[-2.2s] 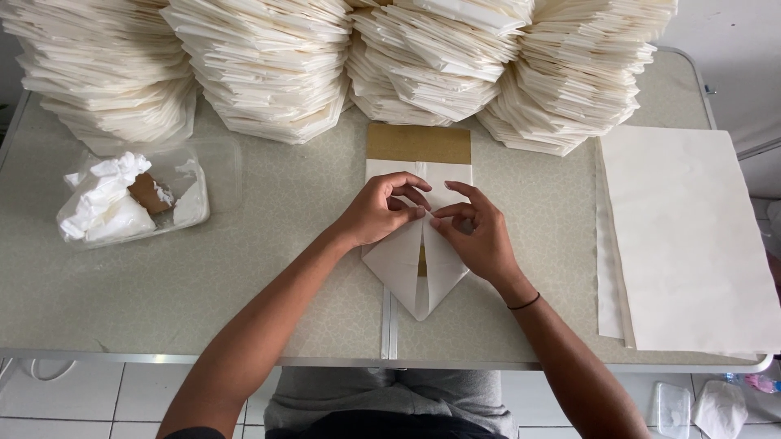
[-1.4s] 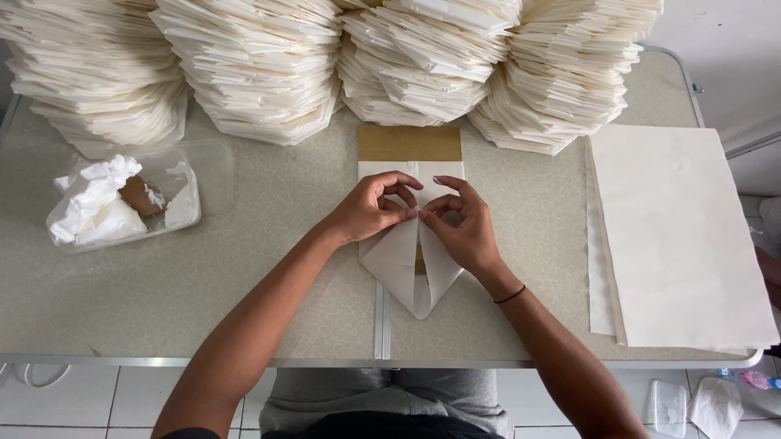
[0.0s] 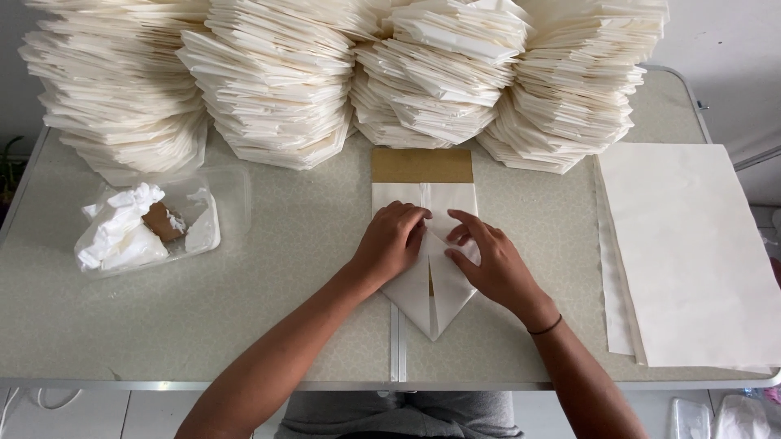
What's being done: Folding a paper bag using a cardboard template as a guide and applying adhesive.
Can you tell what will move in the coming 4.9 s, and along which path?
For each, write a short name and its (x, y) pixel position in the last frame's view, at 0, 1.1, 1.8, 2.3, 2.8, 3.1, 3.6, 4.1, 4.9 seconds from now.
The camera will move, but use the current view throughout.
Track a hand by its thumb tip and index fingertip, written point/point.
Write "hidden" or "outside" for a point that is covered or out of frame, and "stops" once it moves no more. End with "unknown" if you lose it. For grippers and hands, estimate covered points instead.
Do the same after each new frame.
left hand: (420, 227)/(431, 219) (412, 243)/(414, 240) (414, 256)/(419, 237) (408, 256)/(419, 241) (408, 259)/(422, 239) (403, 261)/(420, 239) (405, 257)/(421, 238) (405, 260)/(421, 239) (411, 257)/(410, 239)
right hand: (451, 255)/(448, 212) (419, 281)/(432, 223) (448, 316)/(465, 257) (411, 366)/(460, 301) (400, 395)/(435, 329) (410, 397)/(428, 334) (371, 366)/(382, 296) (389, 401)/(404, 323) (445, 273)/(458, 214)

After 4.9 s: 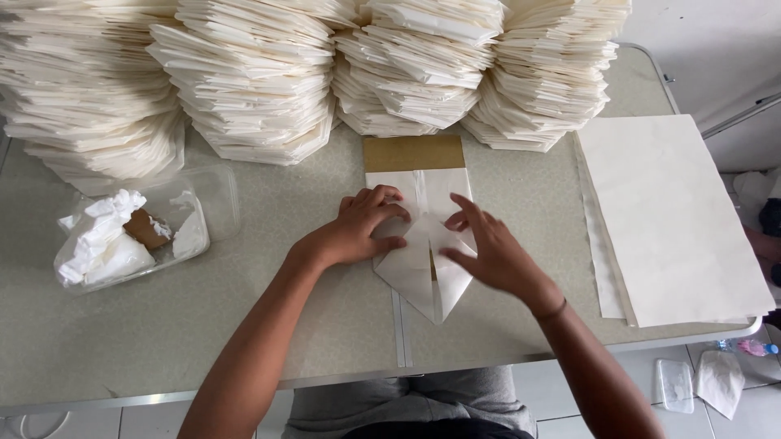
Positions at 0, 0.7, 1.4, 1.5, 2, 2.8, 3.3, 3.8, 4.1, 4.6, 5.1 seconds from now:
left hand: (408, 244)/(405, 226) (410, 246)/(401, 247) (399, 246)/(404, 248) (400, 248)/(406, 250) (400, 265)/(409, 265) (390, 259)/(392, 261) (393, 289)/(403, 259) (388, 254)/(394, 240) (391, 245)/(395, 241) (388, 250)/(403, 259) (397, 259)/(412, 267)
right hand: (443, 256)/(451, 197) (448, 245)/(440, 198) (444, 248)/(437, 206) (449, 249)/(435, 209) (464, 258)/(435, 230) (452, 281)/(433, 248) (448, 282)/(440, 244) (454, 259)/(452, 215) (449, 248)/(444, 209) (452, 247)/(431, 241) (443, 275)/(426, 270)

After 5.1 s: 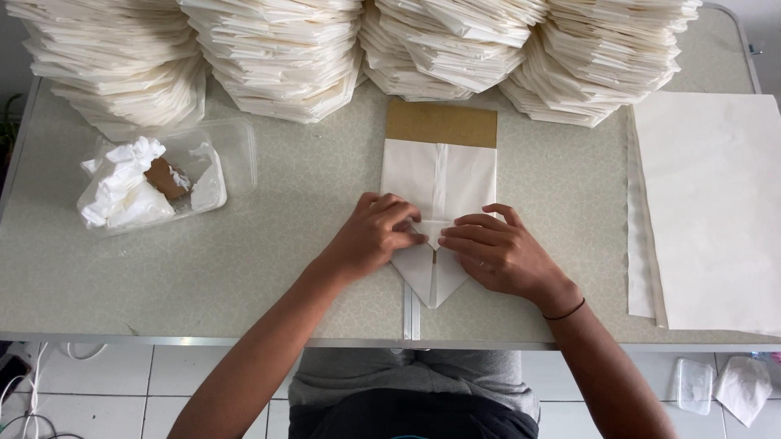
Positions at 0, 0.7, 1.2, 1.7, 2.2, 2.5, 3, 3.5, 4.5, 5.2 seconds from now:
left hand: (412, 231)/(427, 241) (411, 249)/(428, 251) (404, 239)/(421, 241) (404, 262)/(424, 258) (403, 285)/(415, 269) (416, 294)/(418, 271) (432, 272)/(423, 266) (432, 260)/(424, 257) (433, 282)/(427, 271) (431, 276)/(427, 269)
right hand: (459, 252)/(442, 245) (466, 259)/(434, 257) (453, 275)/(433, 242) (456, 289)/(437, 255) (448, 311)/(431, 312) (459, 279)/(450, 264) (459, 276)/(453, 242) (451, 264)/(456, 230) (448, 273)/(449, 232) (452, 273)/(453, 226)

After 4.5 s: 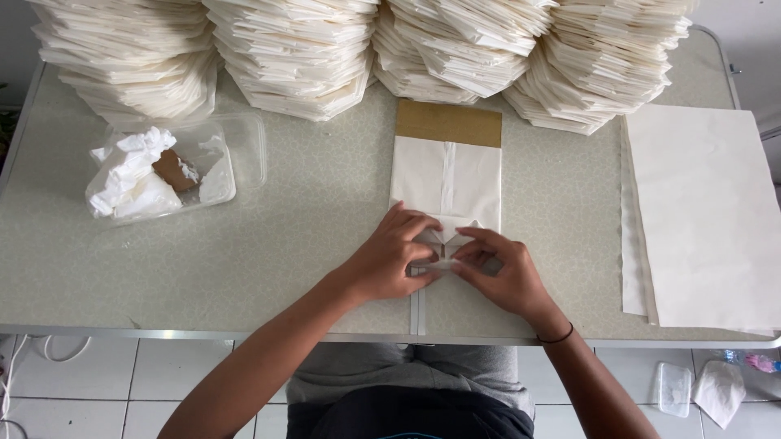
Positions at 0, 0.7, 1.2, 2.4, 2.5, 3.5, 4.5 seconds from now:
left hand: (439, 278)/(433, 267) (437, 272)/(433, 265) (439, 251)/(435, 251) (435, 240)/(432, 232) (434, 240)/(433, 232) (426, 239)/(429, 234) (420, 249)/(418, 246)
right hand: (454, 269)/(456, 230) (458, 269)/(459, 224) (454, 254)/(465, 217) (455, 238)/(472, 203) (457, 242)/(471, 206) (462, 250)/(461, 213) (198, 217)/(208, 168)

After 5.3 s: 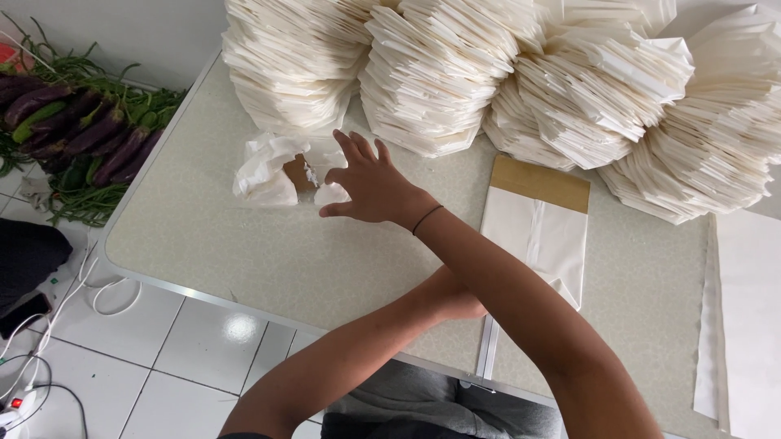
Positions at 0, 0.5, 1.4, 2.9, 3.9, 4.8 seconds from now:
white paper bag: (535, 250) (554, 249) (539, 260) stops
left hand: (499, 293)/(493, 293) (518, 300)/(517, 283) (510, 299)/(514, 289) (511, 324)/(508, 308) (520, 298)/(513, 296) (522, 300)/(518, 293)
right hand: (318, 214)/(329, 184) (516, 171)/(431, 201) (549, 312)/(537, 289) (542, 320)/(549, 286) (545, 304)/(552, 267) (540, 299)/(552, 264)

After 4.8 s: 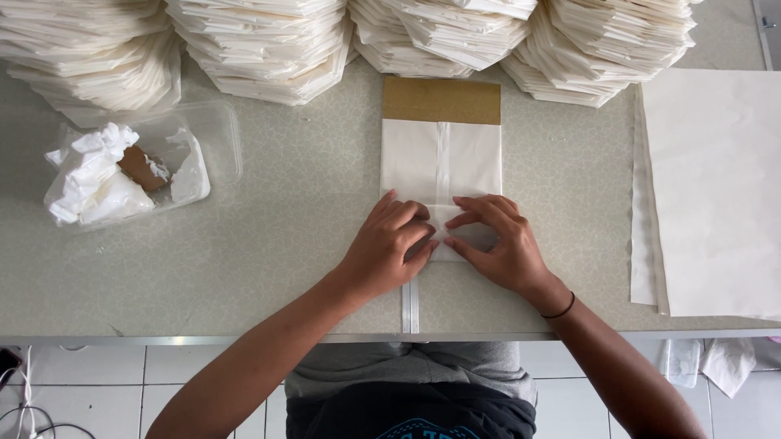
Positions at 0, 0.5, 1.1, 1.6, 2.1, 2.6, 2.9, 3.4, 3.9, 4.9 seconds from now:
white paper bag: (442, 190) (441, 190) (440, 190) (441, 191) (441, 192) (443, 201) (441, 201) (455, 201) (423, 35) (407, 79)
brown cardboard template: (442, 101) (442, 101) (442, 101) (442, 101) (442, 101) (444, 111) (437, 109) (436, 69) outside outside
left hand: (435, 245)/(430, 237) (438, 239)/(428, 237) (433, 234)/(425, 236) (430, 233)/(430, 212) (434, 241)/(434, 220) (422, 312)/(425, 256) (422, 313)/(427, 260) (401, 280)/(336, 193) (427, 156)/(363, 68) (361, 123)/(336, 93)
right hand: (450, 240)/(454, 199) (450, 238)/(454, 198) (450, 231)/(455, 197) (447, 230)/(456, 180) (444, 236)/(436, 211) (434, 312)/(447, 246) (464, 269)/(528, 218) (525, 262)/(597, 195) (454, 136)/(521, 78) (465, 149)/(530, 74)

